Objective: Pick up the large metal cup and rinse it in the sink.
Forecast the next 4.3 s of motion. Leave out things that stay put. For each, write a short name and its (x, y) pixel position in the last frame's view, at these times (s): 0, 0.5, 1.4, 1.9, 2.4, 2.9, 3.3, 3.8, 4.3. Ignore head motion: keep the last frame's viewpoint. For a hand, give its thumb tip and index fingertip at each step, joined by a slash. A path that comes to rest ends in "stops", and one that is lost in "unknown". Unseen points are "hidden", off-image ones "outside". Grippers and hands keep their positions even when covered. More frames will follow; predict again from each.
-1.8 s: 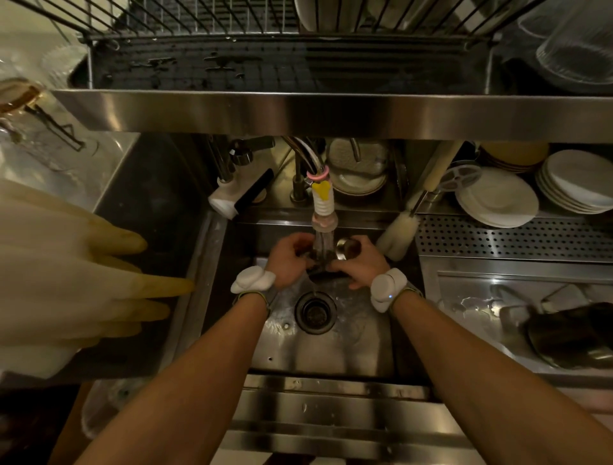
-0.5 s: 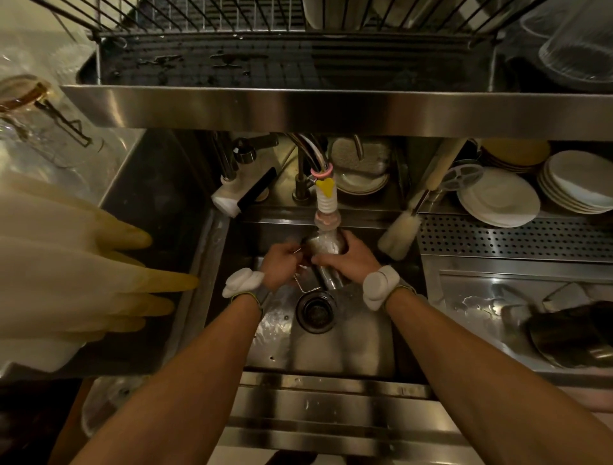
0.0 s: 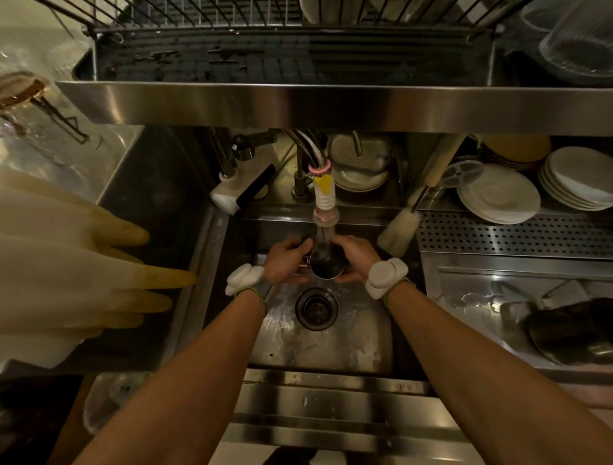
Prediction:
small metal cup with wire handle: (327, 260) (322, 254) (327, 251) (328, 251) (326, 254) (326, 251) (338, 266) (345, 284) (334, 279)
left hand: (311, 239)/(309, 244) (303, 234)/(303, 272) (292, 243)/(291, 266) (286, 186)/(274, 185) (279, 164)/(258, 140) (284, 173)/(253, 144) (286, 250)/(280, 236) (310, 283)/(302, 277) (340, 310)/(336, 260)
right hand: (325, 237)/(325, 244) (304, 269)/(323, 243) (310, 265)/(332, 228) (314, 269)/(332, 229) (309, 271)/(329, 230) (312, 272)/(327, 230) (332, 290)/(346, 245) (351, 300)/(348, 262) (340, 310)/(342, 258)

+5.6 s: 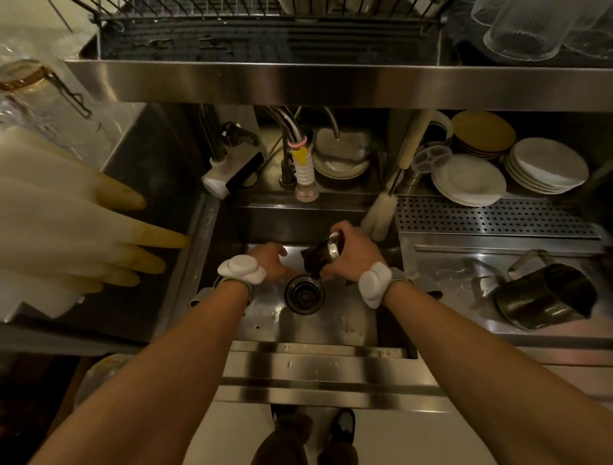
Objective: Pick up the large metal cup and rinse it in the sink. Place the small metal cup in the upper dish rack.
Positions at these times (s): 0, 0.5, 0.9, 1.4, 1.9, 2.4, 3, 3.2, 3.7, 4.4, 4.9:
small metal cup with wire handle: (322, 254) (325, 262) (319, 248) (320, 240) (304, 246) (295, 256) (291, 262) (291, 256) (295, 256) (294, 231) (224, 150)
left hand: (293, 272)/(284, 253) (283, 269)/(280, 252) (297, 267)/(295, 246) (333, 230)/(319, 247) (314, 264)/(295, 231) (309, 265)/(283, 240) (298, 269)/(286, 241) (297, 266)/(286, 235) (311, 271)/(290, 241) (312, 224)/(290, 231) (221, 126)/(173, 140)
right hand: (320, 274)/(334, 234) (319, 274)/(333, 236) (310, 259)/(333, 224) (305, 259)/(331, 224) (321, 264)/(325, 242) (325, 261)/(326, 248) (336, 261)/(334, 254) (330, 263)/(329, 256) (318, 271)/(319, 258) (281, 289)/(287, 241) (162, 231)/(204, 119)

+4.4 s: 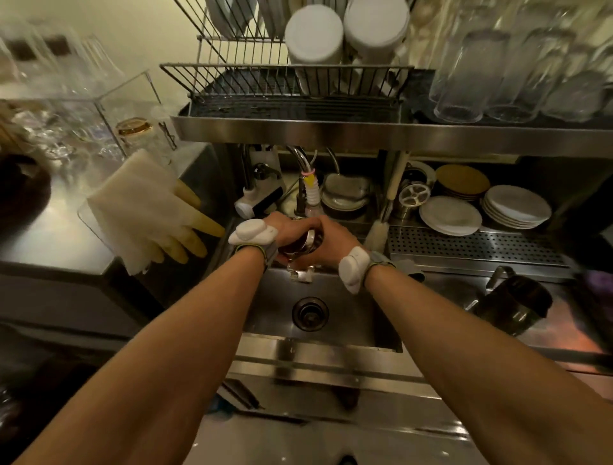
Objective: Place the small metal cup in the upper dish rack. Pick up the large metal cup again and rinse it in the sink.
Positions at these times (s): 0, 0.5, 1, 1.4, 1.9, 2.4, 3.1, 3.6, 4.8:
small metal cup with wire handle: (303, 244) (249, 175) (216, 18) outside (212, 46) (209, 46) (216, 77) stops
large metal pitcher cup: (512, 305) (512, 305) (512, 305) (512, 305) (512, 305) (512, 305) (512, 305) (512, 305) (471, 285)
left hand: (315, 225)/(299, 234) (265, 144)/(236, 155) outside outside (189, 34)/(189, 35) (189, 35)/(191, 36) (286, 32)/(279, 25) (477, 219)/(466, 216) (458, 276)/(451, 276)
right hand: (290, 269)/(296, 238) (225, 200)/(254, 145) (183, 52)/outside (144, 10)/outside (170, 51)/(208, 15) (168, 55)/(208, 24) (281, 58)/(293, 51) (471, 228)/(469, 233) (475, 302)/(469, 257)

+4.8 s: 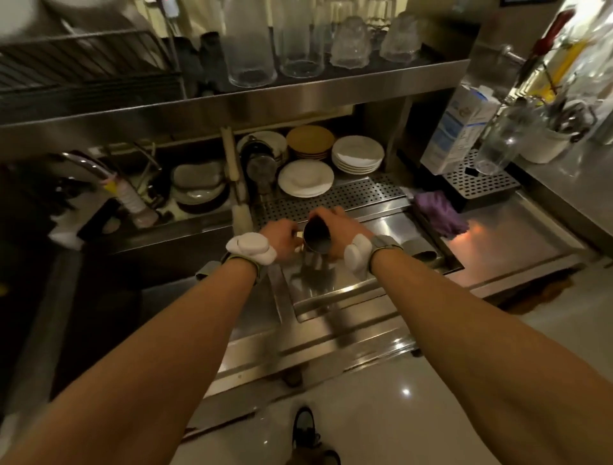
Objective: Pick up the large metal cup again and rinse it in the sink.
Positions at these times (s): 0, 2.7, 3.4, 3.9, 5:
large metal pitcher cup: (317, 244) (157, 247) (158, 247) (160, 252) (169, 260)
dark faucet lever handle: (59, 192) (83, 180) (83, 177) (83, 176) (74, 182)
left hand: (303, 240)/(301, 240) (82, 178)/(71, 179) unknown
right hand: (323, 258)/(311, 218) (178, 232)/(182, 238) (177, 231)/(182, 237) (178, 238)/(183, 242) (184, 247)/(186, 241)

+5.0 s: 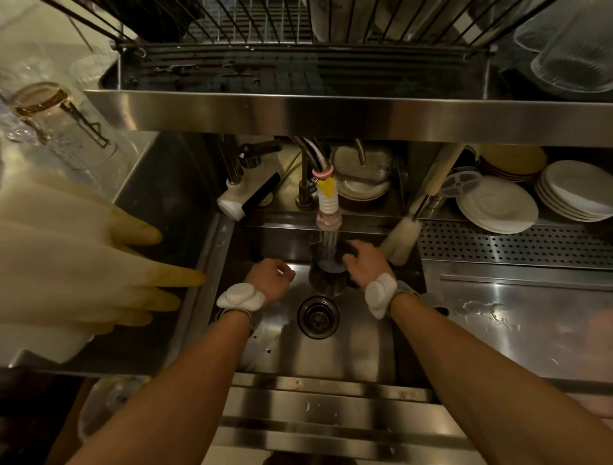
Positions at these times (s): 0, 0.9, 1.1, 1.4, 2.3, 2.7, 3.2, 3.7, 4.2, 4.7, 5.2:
large metal pitcher cup: (329, 268) (326, 256) (328, 254) (333, 265) (354, 274) (368, 266) (339, 275) (328, 268) (323, 265) stops
left hand: (292, 271)/(291, 274) (288, 271)/(292, 268) (285, 270)/(290, 268) (289, 272)/(293, 269) (288, 278)/(288, 276) (289, 282)/(289, 277) (293, 285)/(292, 282) (297, 266)/(299, 274) (293, 268)/(291, 270) (294, 272)/(293, 276) (288, 274)/(288, 275)
right hand: (344, 256)/(342, 245) (341, 259)/(338, 234) (343, 255)/(339, 231) (324, 267)/(337, 245) (335, 275)/(339, 268) (348, 269)/(348, 253) (347, 272)/(354, 255) (331, 255)/(333, 252) (343, 257)/(341, 251) (339, 254)/(333, 241) (340, 252)/(333, 239)

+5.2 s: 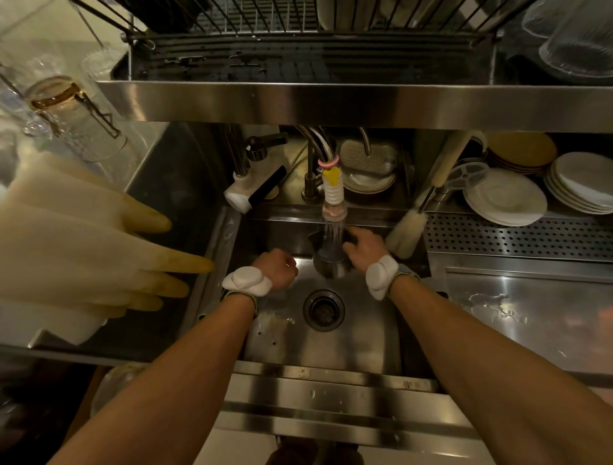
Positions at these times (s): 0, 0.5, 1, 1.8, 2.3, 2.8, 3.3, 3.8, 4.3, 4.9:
large metal pitcher cup: (331, 253) (330, 258) (331, 259) (360, 256) (378, 242) (333, 268) (326, 251) (338, 239) (327, 251) (339, 256)
left hand: (294, 265)/(295, 266) (299, 265)/(297, 267) (300, 266)/(299, 266) (302, 268)/(301, 265) (301, 266)/(299, 263) (294, 270)/(290, 276) (304, 269)/(301, 269) (305, 255)/(305, 260) (304, 260)/(298, 263) (301, 265)/(297, 262)
right hand: (346, 243)/(339, 231) (351, 243)/(342, 232) (346, 244)/(337, 234) (343, 262)/(347, 249) (354, 247)/(352, 230) (333, 251)/(343, 261) (346, 239)/(337, 237) (351, 219)/(346, 223) (347, 232)/(338, 237) (343, 261)/(342, 238)

